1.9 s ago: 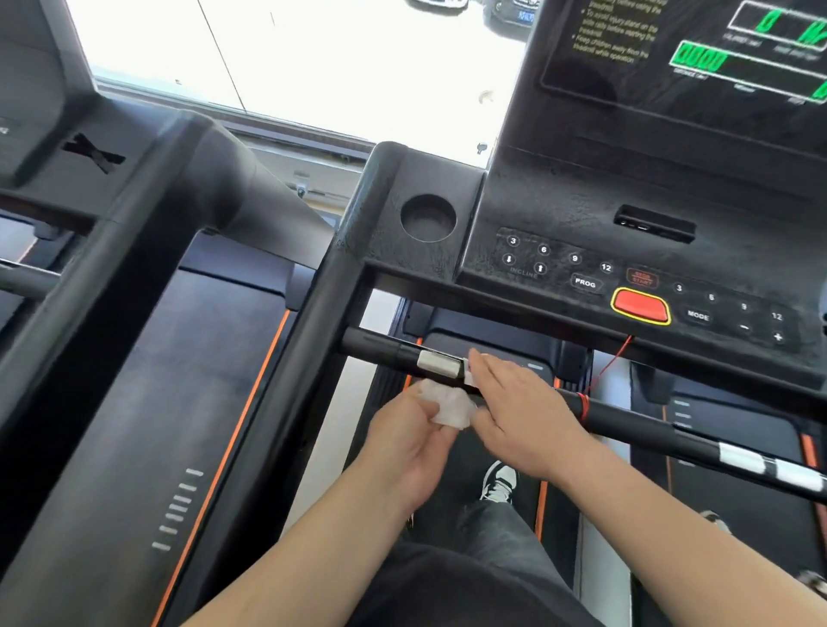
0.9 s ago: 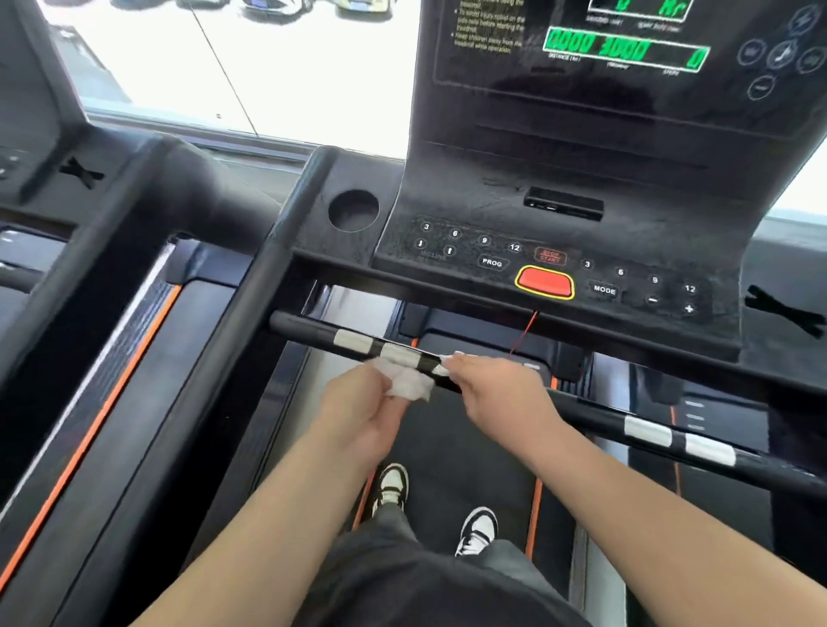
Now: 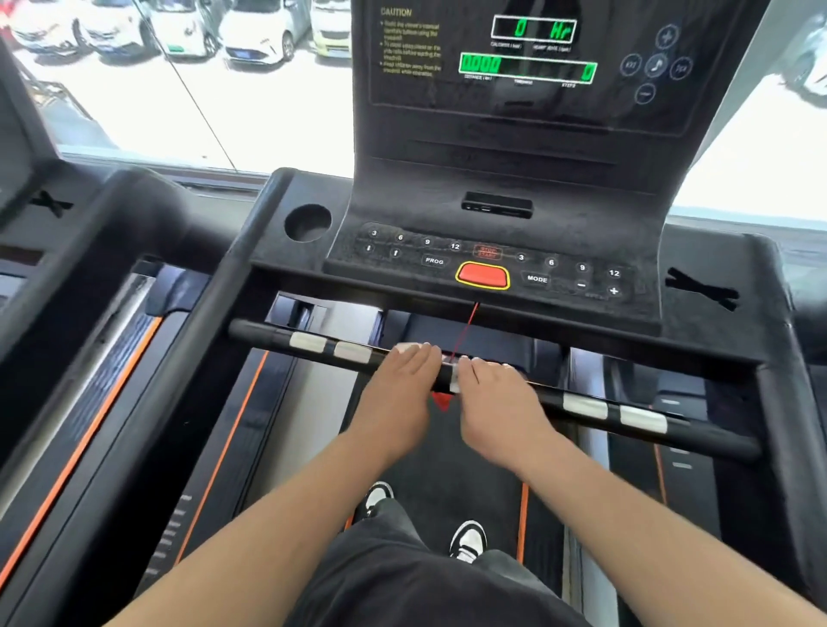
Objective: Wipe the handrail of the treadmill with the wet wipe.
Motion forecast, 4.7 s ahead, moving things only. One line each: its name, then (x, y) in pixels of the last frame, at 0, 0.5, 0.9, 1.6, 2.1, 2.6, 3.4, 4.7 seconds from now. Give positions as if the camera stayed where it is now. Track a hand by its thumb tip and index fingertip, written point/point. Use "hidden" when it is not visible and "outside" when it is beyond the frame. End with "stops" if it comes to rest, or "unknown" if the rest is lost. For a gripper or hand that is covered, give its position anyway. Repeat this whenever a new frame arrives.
white wet wipe: (407, 348) (434, 355) (444, 324) (493, 361) (469, 446) (497, 412) (437, 414) (530, 366)
white wet wipe: (457, 375) (465, 378) (545, 351) (519, 372) (542, 349) (496, 365) (429, 368) hidden
left hand: (412, 395)/(434, 353) (404, 371)/(423, 358) (430, 317)/(439, 294) (478, 402)/(509, 381) (468, 444)/(467, 435) (495, 419)/(495, 384) (435, 409)/(443, 383) (542, 424)/(543, 401)
right hand: (468, 398)/(468, 384) (485, 396)/(468, 365) (569, 342)/(551, 342) (522, 373)/(525, 388) (560, 339)/(552, 351) (498, 368)/(503, 389) (476, 425)/(447, 388) (577, 421)/(575, 416)

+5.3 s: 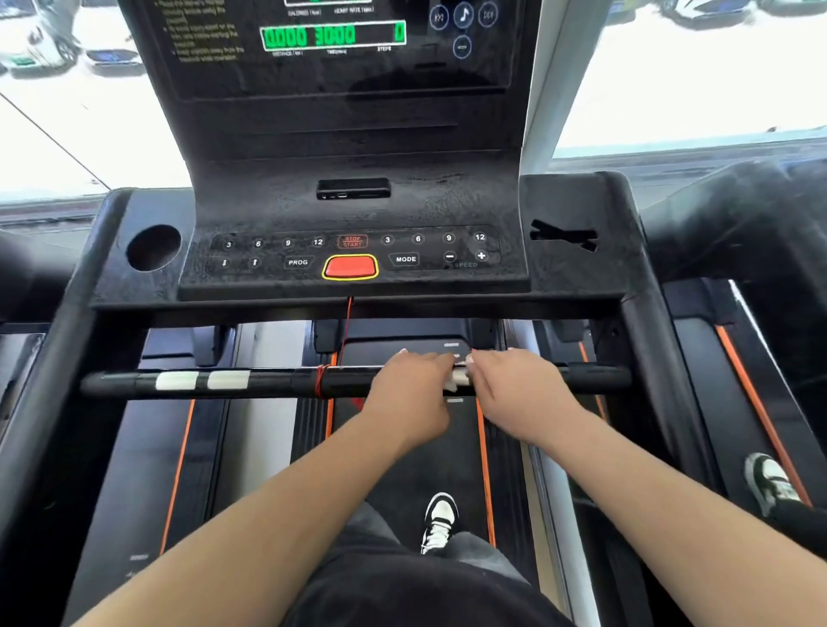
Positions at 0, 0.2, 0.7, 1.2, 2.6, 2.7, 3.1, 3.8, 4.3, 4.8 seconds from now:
white wet wipe: (456, 376) (457, 359) (465, 375) (475, 393) (535, 314) (551, 302) (555, 319) (561, 348) (579, 370) (482, 392)
white wet wipe: hidden (496, 355) (499, 357) (501, 360) (675, 357) (682, 335) (565, 367) (578, 442) (572, 407) (574, 402)
left hand: (431, 398)/(445, 380) (451, 417)/(471, 379) (489, 399)/(493, 376) (471, 446)/(496, 418) (525, 292)/(533, 286) (554, 318)/(566, 314) (546, 371)/(546, 380) (538, 341)/(552, 334) (554, 409)/(571, 375) (531, 400)/(558, 375)
right hand: (478, 365)/(483, 374) (514, 415)/(500, 379) (520, 359)/(527, 380) (518, 395)/(517, 361) (688, 341)/(673, 330) (674, 345)/(656, 330) (578, 374)/(575, 379) (597, 435)/(591, 426) (575, 406)/(545, 381) (592, 400)/(568, 378)

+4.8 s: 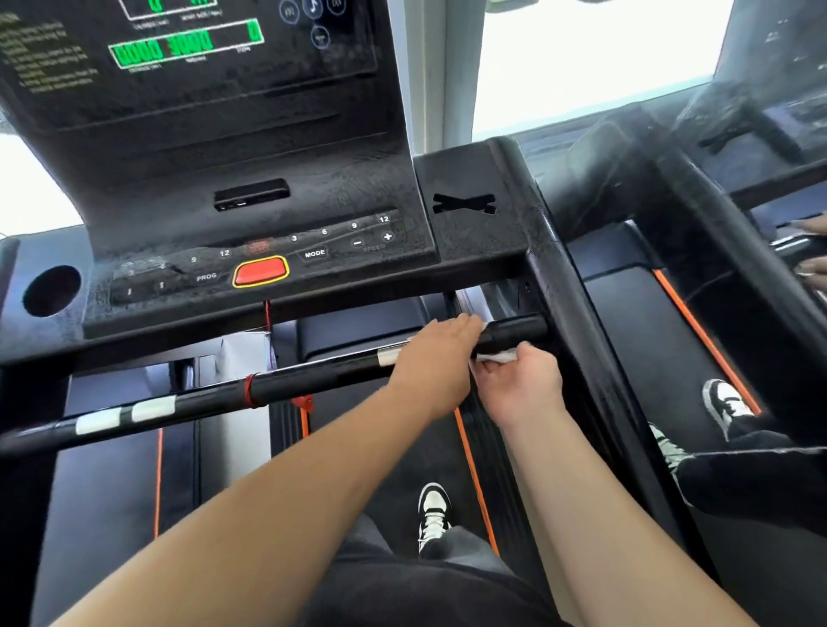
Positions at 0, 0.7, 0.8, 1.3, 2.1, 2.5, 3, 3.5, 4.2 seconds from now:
white wet wipe: (399, 363) (261, 425) (210, 452) outside hidden hidden hidden outside outside
white wet wipe: (498, 356) (314, 429) (273, 440) (112, 510) outside outside outside hidden hidden
left hand: (451, 361)/(474, 332) (230, 425)/(247, 411) (183, 454)/(200, 441) outside outside outside outside outside outside
right hand: (511, 349)/(490, 335) (297, 414)/(286, 414) (252, 434)/(242, 430) (110, 484)/(89, 491) outside outside outside outside (1, 486)/outside

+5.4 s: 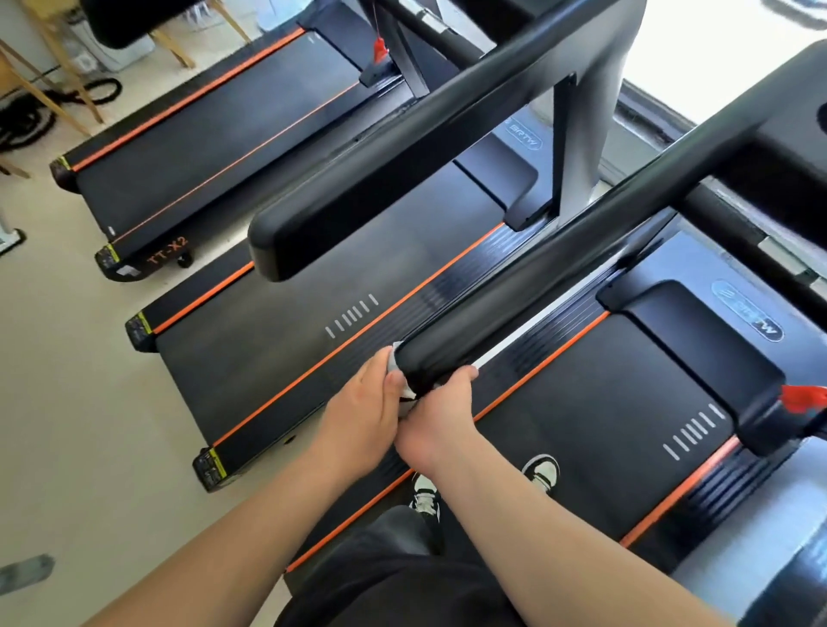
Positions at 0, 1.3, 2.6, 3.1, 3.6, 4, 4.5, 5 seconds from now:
white wet wipe: (397, 366) (495, 297) (646, 187) (660, 174) (497, 281) (371, 364) (614, 444) outside
white wet wipe: (411, 403) (484, 351) (641, 277) (571, 321) (490, 371) (423, 413) (673, 464) outside
left hand: (396, 369)/(402, 362) (504, 293)/(478, 301) (627, 232)/(641, 176) (655, 193)/(653, 151) (497, 308)/(482, 287) (387, 386)/(378, 362) (652, 444)/(659, 457) outside
right hand: (462, 351)/(402, 360) (538, 303)/(483, 310) (647, 271)/(645, 272) (592, 267)/(577, 259) (455, 374)/(442, 362) (437, 424)/(414, 402) (701, 462)/(676, 445) outside

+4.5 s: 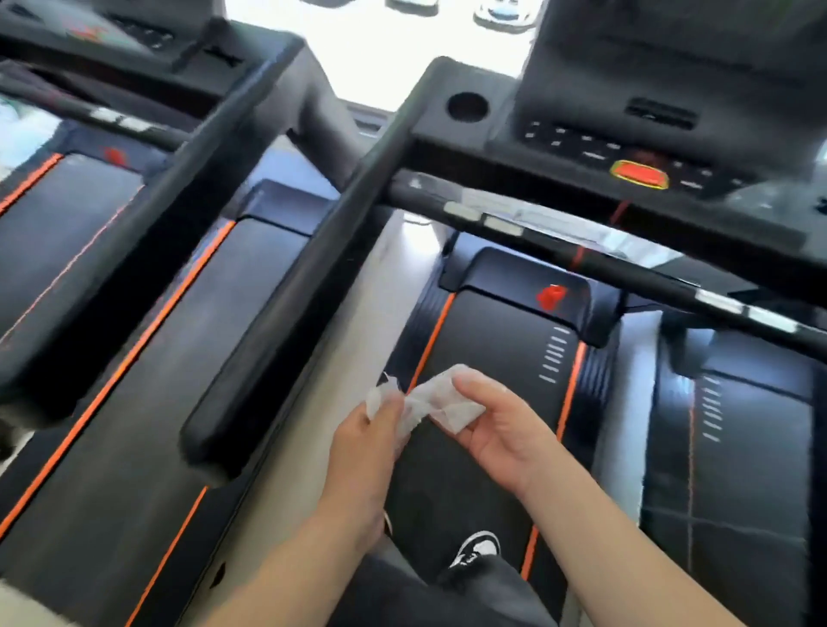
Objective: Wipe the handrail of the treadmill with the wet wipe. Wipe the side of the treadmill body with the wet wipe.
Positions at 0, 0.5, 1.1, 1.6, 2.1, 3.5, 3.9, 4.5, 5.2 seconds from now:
white wet wipe: (392, 406) (629, 356) (670, 385) (634, 389) (609, 372) (537, 240) (544, 245) (517, 218) (513, 214)
white wet wipe: (450, 398) (689, 387) (725, 423) (669, 407) (625, 389) (582, 268) (562, 252) (585, 242) (557, 229)
left hand: (415, 391)/(430, 399) (642, 359)/(647, 361) (682, 378)/(675, 382) (640, 390)/(636, 389) (615, 374)/(614, 370) (538, 233)/(541, 237) (544, 266)/(546, 249) (528, 231)/(519, 216) (519, 223)/(516, 212)
right hand: (465, 386)/(447, 382) (702, 433)/(686, 373) (729, 435)/(734, 413) (667, 405)/(668, 401) (629, 392)/(629, 388) (590, 264)/(583, 266) (551, 262)/(560, 254) (567, 240)/(586, 240) (543, 229)/(553, 226)

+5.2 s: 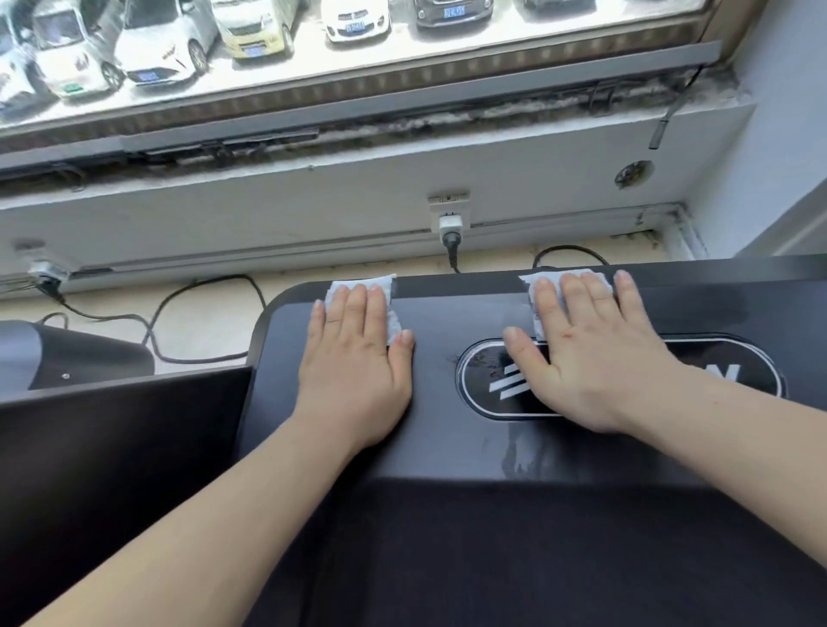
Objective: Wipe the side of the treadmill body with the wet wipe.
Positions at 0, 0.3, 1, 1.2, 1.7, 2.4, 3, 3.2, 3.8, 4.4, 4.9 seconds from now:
white wet wipe: (364, 300) (359, 283) (345, 287) (303, 295) (295, 462) (377, 365) (576, 322) (736, 324) (749, 275) (748, 279) outside
white wet wipe: (563, 291) (410, 278) (441, 310) (433, 310) (380, 410) (461, 360) (795, 317) outside outside outside outside
left hand: (401, 329)/(375, 283) (396, 340)/(376, 280) (364, 302)/(345, 286) (330, 304)/(297, 289) (349, 552)/(310, 468) (393, 410)/(367, 347) (666, 400)/(611, 321) (766, 381)/(728, 302) (801, 328)/(751, 262) (795, 321)/(751, 258) outside
right hand: (507, 328)/(533, 276) (385, 323)/(393, 280) (394, 392)/(426, 313) (381, 394)/(418, 312) (347, 529)/(369, 431) (470, 422)/(449, 355) (787, 373)/(763, 312) outside outside outside outside

